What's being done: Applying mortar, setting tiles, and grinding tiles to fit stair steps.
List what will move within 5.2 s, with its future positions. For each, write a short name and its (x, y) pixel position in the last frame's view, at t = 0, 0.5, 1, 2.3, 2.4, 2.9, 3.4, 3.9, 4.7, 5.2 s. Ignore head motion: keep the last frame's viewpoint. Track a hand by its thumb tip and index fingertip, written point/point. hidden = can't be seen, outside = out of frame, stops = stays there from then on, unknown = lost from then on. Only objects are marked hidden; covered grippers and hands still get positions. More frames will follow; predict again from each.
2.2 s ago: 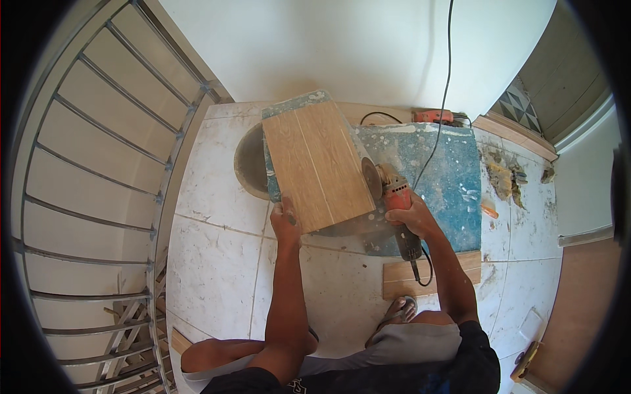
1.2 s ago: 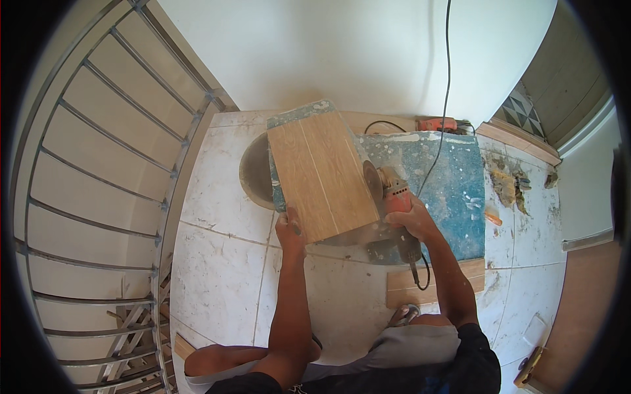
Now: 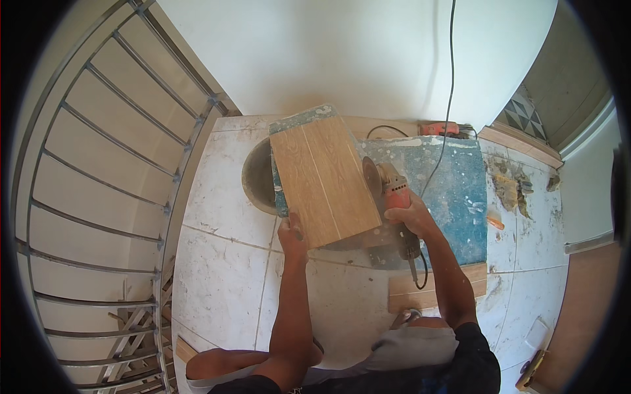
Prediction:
orange and black angle grinder: (398, 205) (396, 202) (395, 198) (392, 192) (391, 192) (390, 189) (388, 185) (387, 182) (385, 179) (385, 176)
right hand: (390, 213)/(391, 194) (389, 210)/(391, 193) (388, 207)/(387, 188) (385, 200)/(384, 181) (385, 199)/(384, 181) (383, 197)/(384, 180) (381, 193)/(382, 177) (380, 189)/(381, 175) (379, 187)/(380, 172) (377, 182)/(378, 168)

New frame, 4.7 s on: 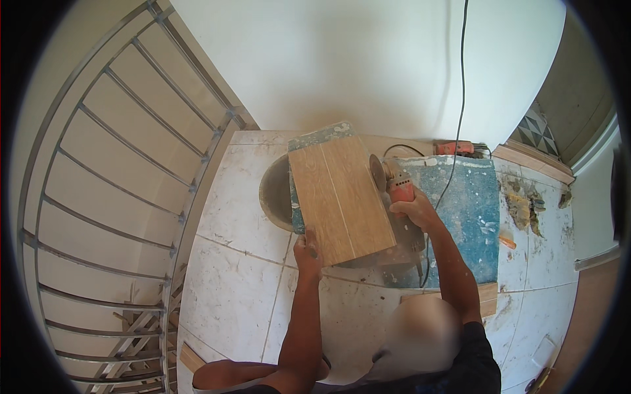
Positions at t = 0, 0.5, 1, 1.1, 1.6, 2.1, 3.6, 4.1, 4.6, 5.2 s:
orange and black angle grinder: (401, 199) (401, 196) (399, 190) (398, 190) (398, 188) (396, 183) (393, 176) (391, 170) (389, 169) (389, 165)
right hand: (395, 207)/(396, 192) (393, 202)/(394, 188) (392, 197)/(394, 185) (391, 196)/(393, 185) (391, 194)/(391, 182) (389, 190)/(390, 178) (385, 182)/(387, 172) (384, 176)/(383, 166) stops

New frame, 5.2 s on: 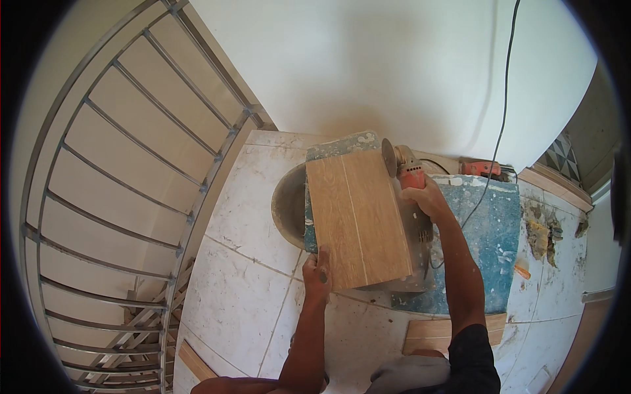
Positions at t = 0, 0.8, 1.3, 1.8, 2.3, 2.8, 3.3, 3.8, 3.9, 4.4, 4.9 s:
wood-look tile: (359, 219) (358, 219) (357, 219) (358, 218) (358, 218) (351, 212) (345, 213) (343, 213) (340, 212) (341, 213) (347, 217)
orange and black angle grinder: (412, 186) (410, 180) (408, 178) (429, 188) (462, 226) (517, 275) (515, 297) (524, 308) (525, 307) (521, 311) (526, 307)
left hand: (320, 247)/(328, 247) (321, 248)/(329, 252) (322, 248)/(328, 253) (322, 246)/(328, 249) (321, 243)/(327, 247) (313, 240)/(317, 238) (312, 242)/(312, 237) (309, 245)/(308, 236) (305, 243)/(305, 236) (307, 244)/(305, 239) (321, 256)/(317, 250)
right hand: (406, 192)/(408, 186) (404, 183)/(406, 177) (403, 181)/(404, 176) (421, 191)/(439, 172) (454, 229)/(473, 214) (524, 282)/(517, 258) (517, 298)/(508, 283) (527, 309)/(522, 295) (527, 310)/(521, 295) (509, 309)/(511, 316) (513, 309)/(520, 316)

